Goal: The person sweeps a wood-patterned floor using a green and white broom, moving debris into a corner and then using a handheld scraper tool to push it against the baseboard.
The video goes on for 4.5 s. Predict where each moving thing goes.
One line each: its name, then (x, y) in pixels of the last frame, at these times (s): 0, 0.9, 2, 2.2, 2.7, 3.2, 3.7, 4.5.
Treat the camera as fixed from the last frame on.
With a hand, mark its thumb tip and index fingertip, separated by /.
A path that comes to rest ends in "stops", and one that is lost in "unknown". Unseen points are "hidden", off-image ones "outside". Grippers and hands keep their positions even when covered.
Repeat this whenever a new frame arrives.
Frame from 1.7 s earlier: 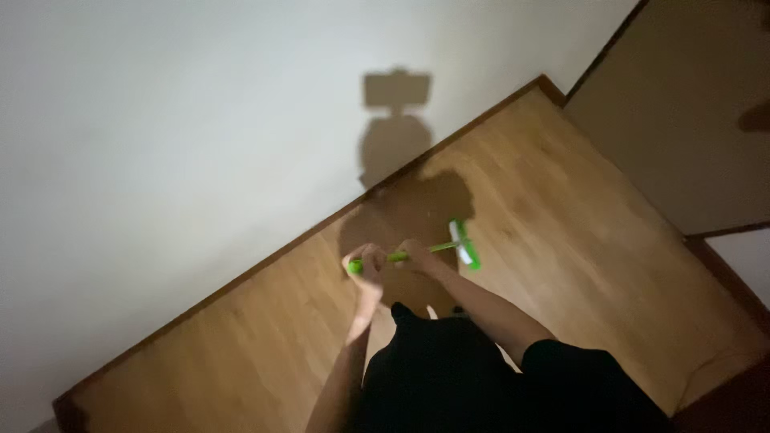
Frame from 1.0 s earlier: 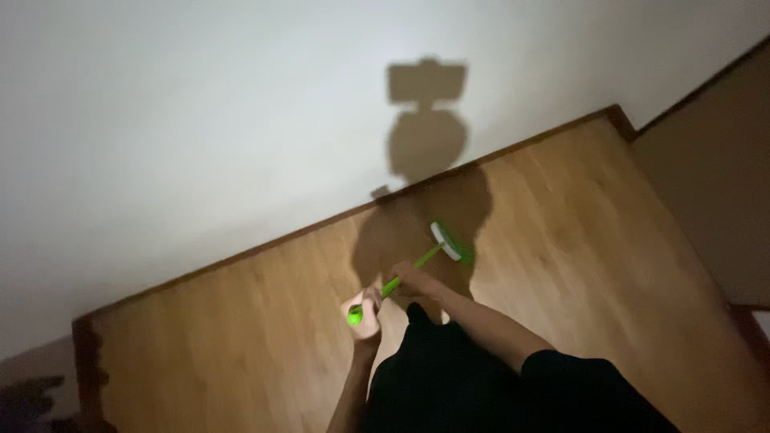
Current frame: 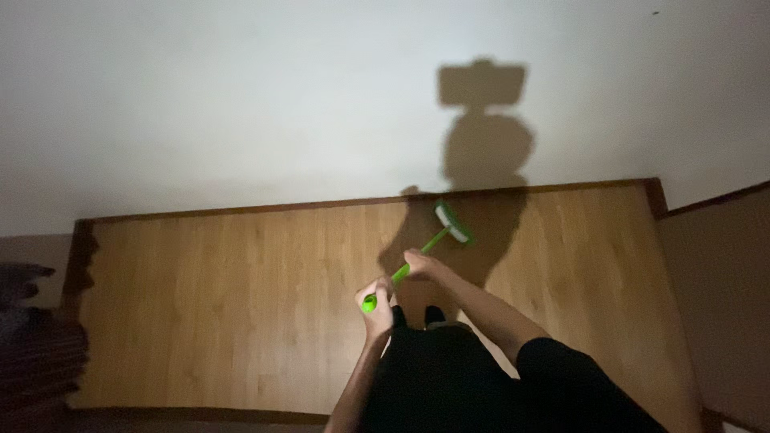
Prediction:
green and white broom: (451, 225) (478, 270) (497, 311) (468, 307) (473, 340) (441, 345) (408, 351) (419, 359)
left hand: (382, 281)/(386, 297) (399, 288)/(401, 312) (424, 289)/(427, 309) (429, 305)/(426, 322) (403, 307)/(391, 327) (382, 331)/(387, 339) (351, 343)/(353, 351) (390, 363)/(377, 360)
right hand: (397, 274)/(408, 265) (410, 296)/(417, 292) (425, 302)/(425, 297) (414, 300)/(419, 302) (408, 313)/(409, 311) (393, 314)/(395, 313) (364, 323)/(371, 323) (384, 335)/(389, 332)

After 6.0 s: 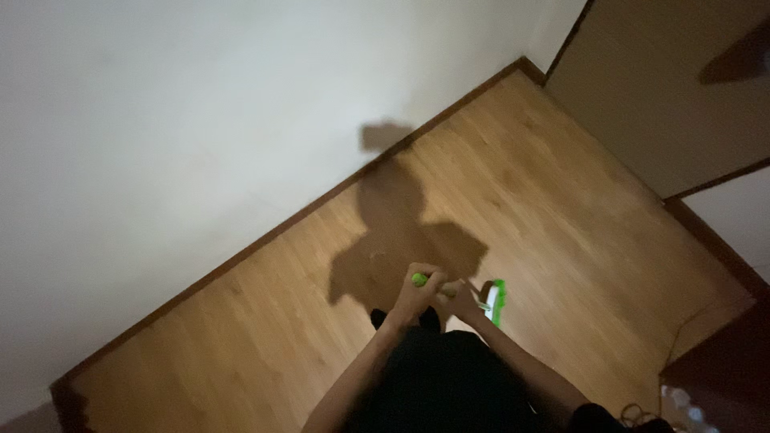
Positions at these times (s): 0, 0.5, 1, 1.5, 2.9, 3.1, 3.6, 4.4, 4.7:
green and white broom: (494, 304) (464, 296) (475, 297) (476, 308) (432, 334) (448, 359) (412, 368) (400, 359) (436, 377)
left hand: (445, 274)/(434, 286) (419, 267)/(417, 283) (439, 277)/(442, 290) (422, 280)/(424, 282) (380, 321)/(377, 315) (379, 331)/(378, 325) (348, 367)/(339, 373) (331, 342)/(330, 357) (358, 346)/(356, 355)
right hand: (429, 295)/(438, 298) (411, 289)/(419, 284) (421, 287)/(420, 283) (416, 300)/(416, 294) (383, 325)/(391, 324) (390, 329)/(398, 337) (368, 340)/(373, 343) (355, 334)/(360, 337) (381, 339)/(385, 339)

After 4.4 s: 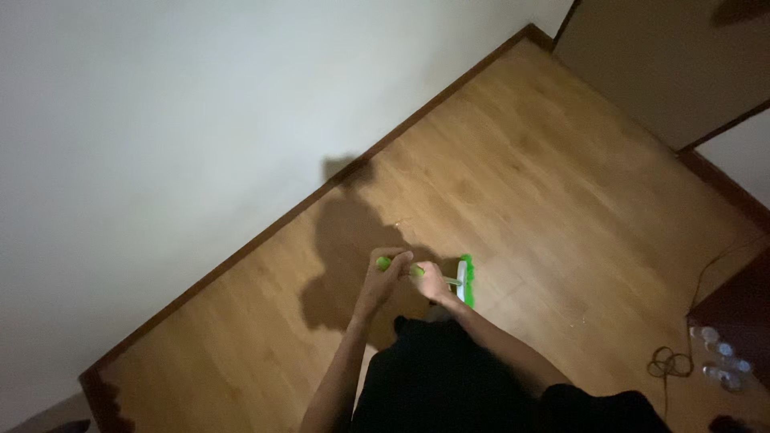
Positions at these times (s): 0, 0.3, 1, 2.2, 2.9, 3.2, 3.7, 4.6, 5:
green and white broom: (464, 281) (503, 293) (487, 278) (495, 285) (432, 270) (396, 277) (405, 293) (387, 307) (408, 310)
left hand: (408, 255)/(407, 270) (433, 258)/(431, 268) (440, 273)/(440, 275) (428, 279)/(428, 287) (365, 296)/(367, 311) (333, 324)/(339, 341) (308, 329)/(310, 344) (331, 311)/(335, 312) (346, 295)/(352, 299)
right hand: (409, 274)/(414, 276) (437, 274)/(439, 275) (433, 286)/(429, 281) (431, 299)/(439, 298) (385, 298)/(387, 295) (360, 320)/(356, 309) (358, 317)/(355, 317) (353, 300)/(348, 302) (364, 296)/(360, 294)

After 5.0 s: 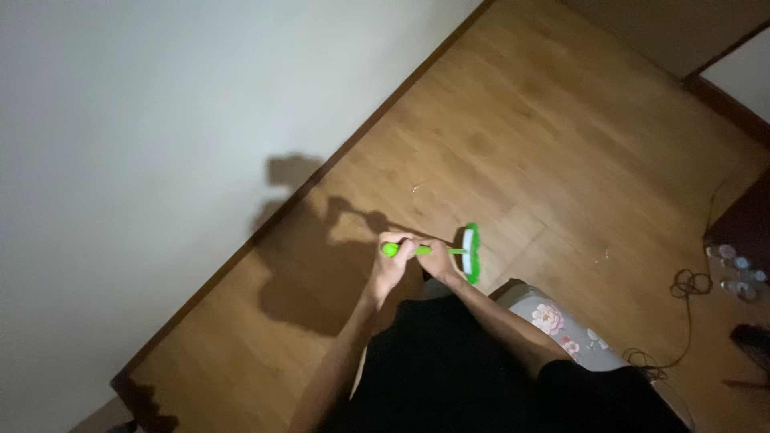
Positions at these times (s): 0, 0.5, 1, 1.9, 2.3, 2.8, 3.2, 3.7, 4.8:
green and white broom: (470, 251) (491, 245) (460, 215) (437, 213) (484, 248) (431, 231) (427, 195) (414, 222) (412, 261)
left hand: (413, 242)/(418, 246) (422, 223)/(429, 228) (412, 199)/(414, 204) (373, 248)/(369, 264) (415, 217)/(413, 230) (388, 218)/(391, 222) (367, 244)/(374, 253) (323, 250)/(324, 266) (331, 251)/(331, 264)
right hand: (415, 248)/(410, 247) (427, 238)/(424, 240) (404, 219)/(405, 225) (382, 259)/(381, 247) (413, 235)/(420, 245) (387, 233)/(391, 227) (382, 241)/(387, 241) (355, 256)/(364, 249) (352, 256)/(352, 257)

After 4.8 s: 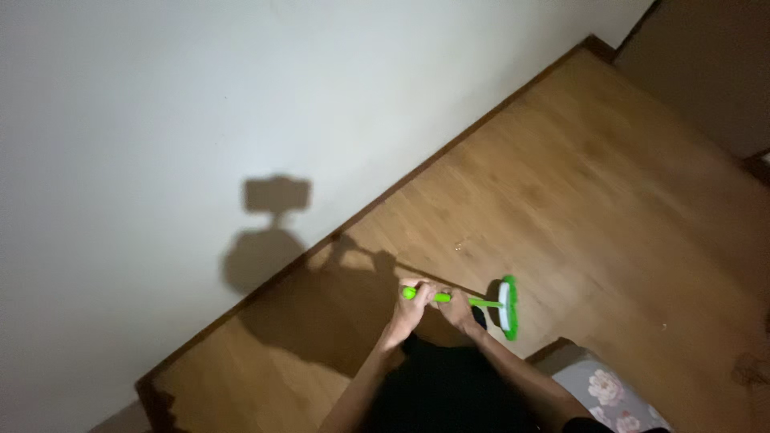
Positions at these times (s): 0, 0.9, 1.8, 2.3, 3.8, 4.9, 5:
green and white broom: (507, 307) (524, 338) (555, 321) (500, 330) (562, 306) (563, 367) (543, 361)
left hand: (430, 285)/(429, 298) (472, 302)/(478, 305) (467, 338)/(467, 356) (485, 381)/(492, 393) (501, 353)/(505, 369) (487, 342)/(482, 336) (493, 335)/(490, 336)
right hand: (434, 292)/(433, 293) (461, 313)/(462, 312) (466, 334)/(473, 340) (452, 362)/(449, 350) (487, 335)/(492, 342) (487, 343)/(485, 348) (477, 342)/(475, 343)

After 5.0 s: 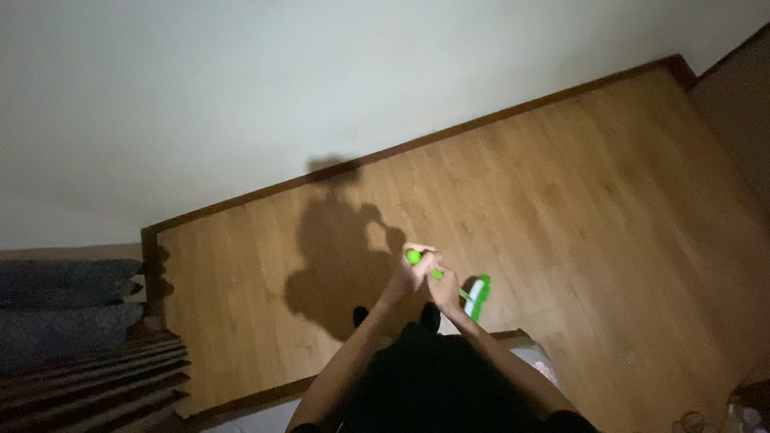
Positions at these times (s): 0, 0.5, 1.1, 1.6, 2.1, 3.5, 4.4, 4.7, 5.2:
green and white broom: (476, 298) (470, 284) (417, 249) (423, 220) (357, 248) (396, 293) (396, 240) (375, 210) (397, 175)
left hand: (439, 254)/(436, 254) (423, 246)/(417, 259) (390, 243)/(388, 252) (350, 270)/(347, 284) (281, 280)/(281, 293) (367, 233)/(351, 247) (363, 196)/(360, 210) (342, 189)/(346, 192) (335, 195)/(332, 196)
right hand: (429, 271)/(427, 272) (419, 262)/(421, 267) (380, 251)/(377, 244) (372, 273)/(379, 270) (312, 290)/(320, 289) (375, 255)/(376, 265) (365, 221)/(368, 225) (341, 211)/(347, 211) (352, 213)/(359, 207)

